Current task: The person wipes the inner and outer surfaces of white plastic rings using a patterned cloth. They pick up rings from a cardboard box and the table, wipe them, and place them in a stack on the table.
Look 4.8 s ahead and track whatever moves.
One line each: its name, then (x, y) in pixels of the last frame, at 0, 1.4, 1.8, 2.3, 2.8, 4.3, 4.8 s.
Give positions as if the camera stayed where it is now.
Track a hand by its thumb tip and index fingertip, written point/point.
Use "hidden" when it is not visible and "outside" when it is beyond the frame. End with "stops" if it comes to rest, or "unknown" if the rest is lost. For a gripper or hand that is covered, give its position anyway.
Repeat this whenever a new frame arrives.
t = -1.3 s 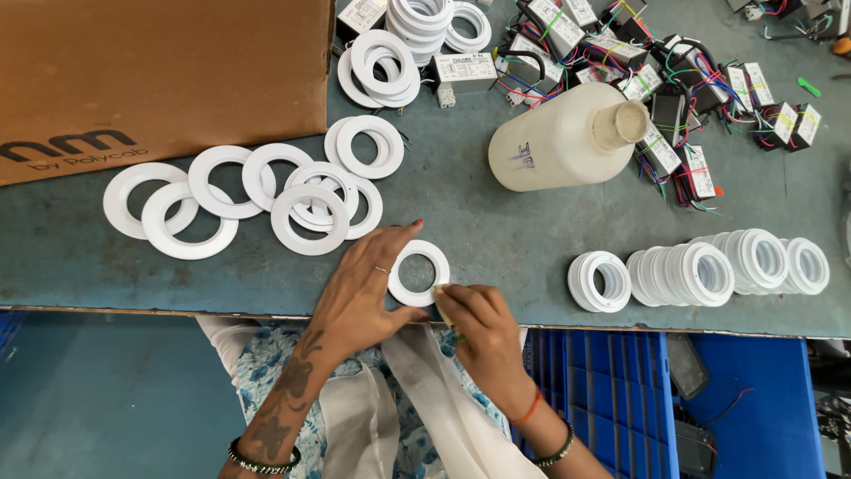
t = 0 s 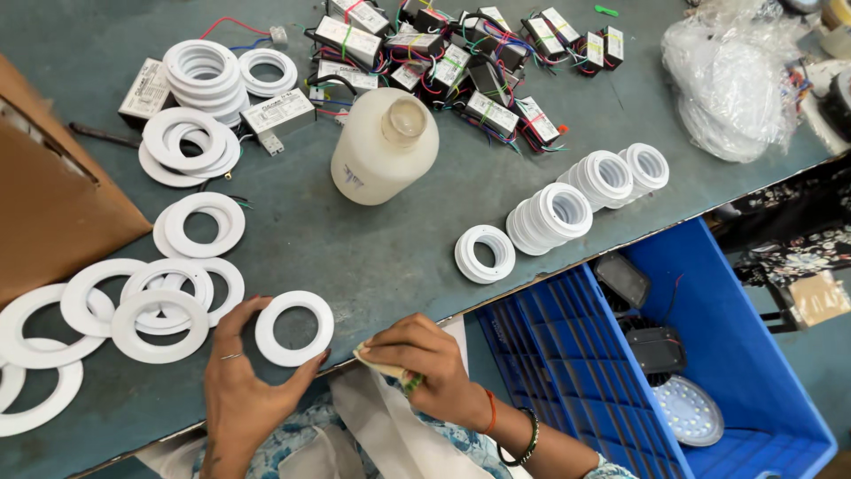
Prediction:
white plastic ring: (294, 329) (329, 269) (477, 251) (492, 224) (461, 264) (495, 243) (497, 244)
folded patterned cloth: (386, 369) (378, 261) (353, 283) (346, 297) (365, 271) (371, 283) (373, 284)
left hand: (319, 355)/(254, 301) (324, 278)/(310, 224) (497, 286)/(483, 199) (511, 254)/(499, 177) (488, 294)/(463, 242) (516, 273)/(488, 188) (514, 272)/(494, 190)
right hand: (403, 368)/(365, 351) (378, 258)/(363, 240) (369, 309)/(352, 275) (349, 320)/(329, 285) (396, 305)/(366, 273) (373, 279)/(356, 260) (375, 280)/(356, 263)

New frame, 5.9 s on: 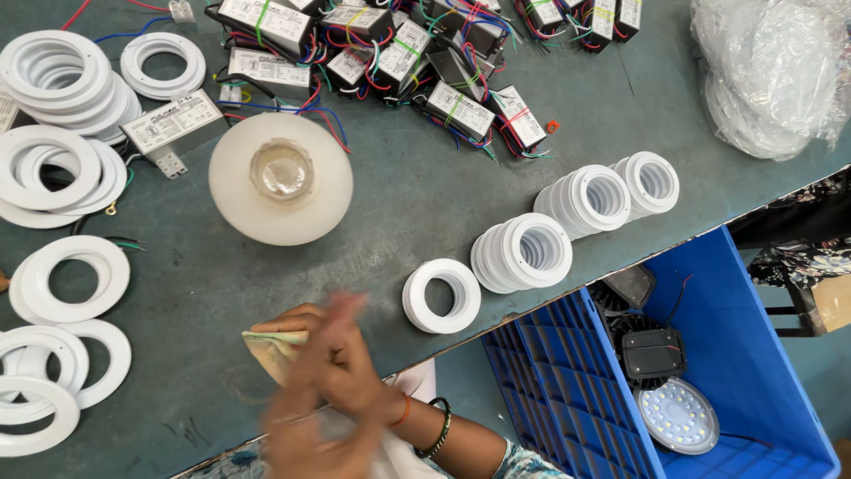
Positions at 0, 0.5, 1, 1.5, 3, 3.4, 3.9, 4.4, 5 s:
white plastic ring: (23, 416) (23, 416) (23, 416) (11, 405) (182, 388) (181, 388) (185, 388) stops
folded patterned cloth: (275, 353) (286, 349) (300, 324) (305, 316) (245, 382) (205, 362) (207, 363) (234, 365) (238, 369)
left hand: (379, 388)/(331, 308) (69, 436)/outside (103, 401)/outside (100, 387)/outside (236, 406)/(115, 353) (237, 406)/(125, 358) (237, 406)/(139, 360) (240, 408)/(145, 363) (239, 406)/(148, 364)
right hand: (296, 356)/(269, 338) (305, 347)/(268, 324) (315, 328)/(275, 305) (314, 320)/(281, 298) (281, 390)/(220, 365) (236, 372)/(184, 351) (229, 365)/(183, 350) (260, 368)/(206, 352) (267, 375)/(213, 355)

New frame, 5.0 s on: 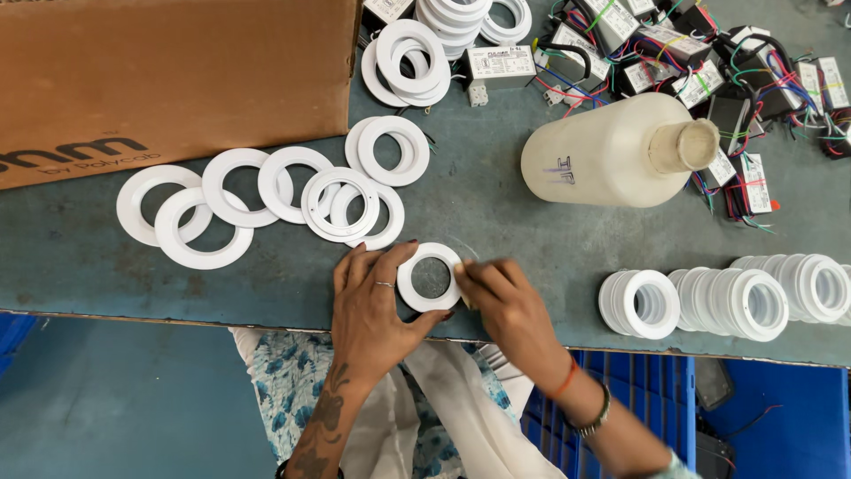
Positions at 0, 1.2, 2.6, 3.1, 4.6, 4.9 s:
white plastic ring: (429, 277) (432, 284) (431, 292) (432, 295) stops
folded patterned cloth: (463, 283) (453, 300) (454, 290) (454, 308) (458, 335) (452, 284)
left hand: (444, 312)/(411, 246) (443, 309)/(414, 260) (435, 325)/(421, 259) (434, 325)/(419, 267) (436, 333)/(430, 254) (442, 335)/(428, 256)
right hand: (477, 299)/(454, 263) (466, 320)/(446, 285) (470, 315)/(450, 285) (476, 331)/(451, 296) (479, 357)/(455, 320) (474, 305)/(451, 276)

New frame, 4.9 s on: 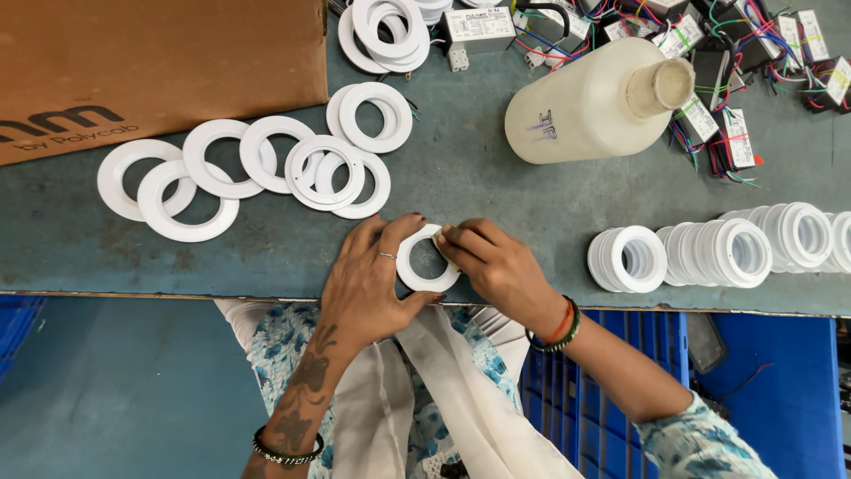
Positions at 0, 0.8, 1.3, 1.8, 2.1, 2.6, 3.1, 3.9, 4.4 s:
folded patterned cloth: (443, 245) (443, 247) (496, 296) (455, 278) (446, 246) (468, 310) (454, 289) (455, 305) (489, 268)
left hand: (435, 295)/(417, 216) (438, 294)/(416, 221) (436, 312)/(418, 210) (428, 299)/(432, 202) (441, 291)/(427, 203) (445, 287)/(421, 200) (432, 296)/(432, 200) (441, 286)/(423, 211) (435, 300)/(431, 201)
right hand: (466, 265)/(441, 236) (466, 265)/(439, 242) (514, 313)/(484, 279) (480, 293)/(445, 260) (473, 262)/(438, 239) (488, 316)/(455, 287) (477, 298)/(448, 267) (481, 320)/(445, 289) (475, 269)/(473, 249)

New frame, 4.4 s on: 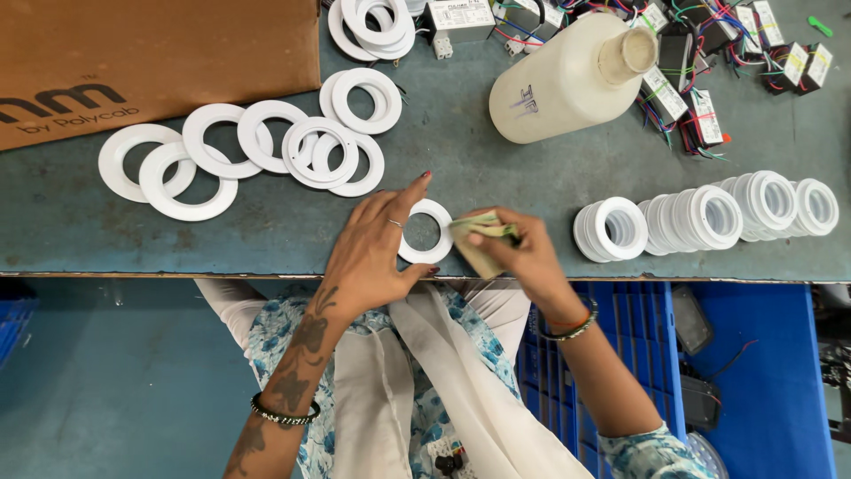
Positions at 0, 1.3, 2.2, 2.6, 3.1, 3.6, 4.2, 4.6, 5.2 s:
folded patterned cloth: (481, 239) (462, 239) (463, 258) (454, 224) (484, 272) (466, 230) (462, 285) (478, 264) (462, 225)
left hand: (431, 272)/(424, 172) (435, 267)/(410, 194) (432, 273)/(421, 178) (435, 271)/(419, 198) (440, 284)/(424, 187) (435, 277)/(428, 195) (442, 281)/(423, 191) (426, 278)/(428, 184) (428, 280)/(430, 195)
right hand: (469, 240)/(465, 223) (435, 230)/(463, 229) (439, 242)/(471, 245) (429, 224)/(458, 213) (458, 261)/(479, 267) (440, 226)/(471, 220) (446, 274)/(476, 276) (455, 253)/(479, 259) (441, 222)/(473, 213)

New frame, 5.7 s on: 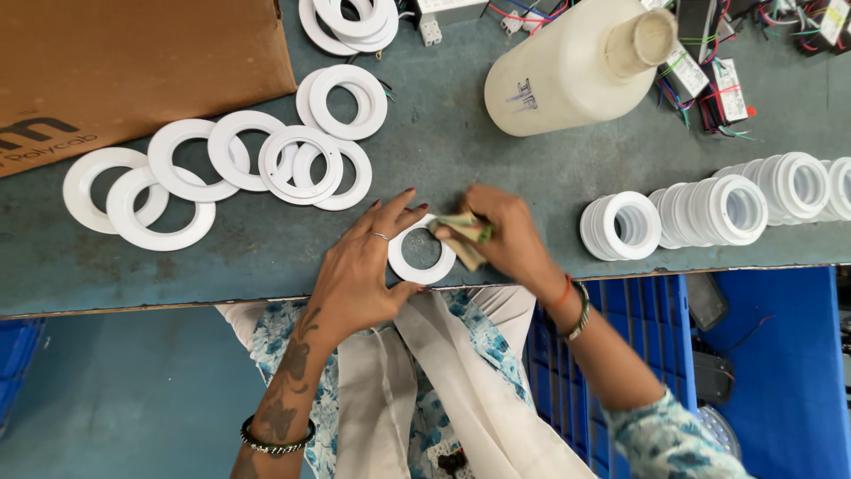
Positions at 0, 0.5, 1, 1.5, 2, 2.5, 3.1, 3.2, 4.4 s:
white plastic ring: (422, 249) (414, 241) (424, 242) (417, 236) (431, 248) (431, 246) (435, 244) (435, 244) (447, 214)
folded patterned cloth: (463, 236) (454, 226) (470, 240) (447, 208) (478, 254) (454, 209) (478, 249) (481, 251) (487, 174)
left hand: (423, 288)/(409, 189) (444, 281)/(393, 212) (436, 281)/(420, 206) (435, 278)/(392, 184) (443, 284)/(421, 213) (435, 286)/(408, 159) (451, 274)/(416, 208) (451, 277)/(419, 211) (458, 252)/(428, 192)
right hand: (436, 236)/(470, 223) (430, 222)/(464, 212) (444, 241)/(471, 225) (424, 214)/(453, 195) (450, 247)/(483, 239) (433, 222)/(456, 195) (451, 241)/(484, 236) (452, 245)/(485, 238) (482, 179)/(472, 158)

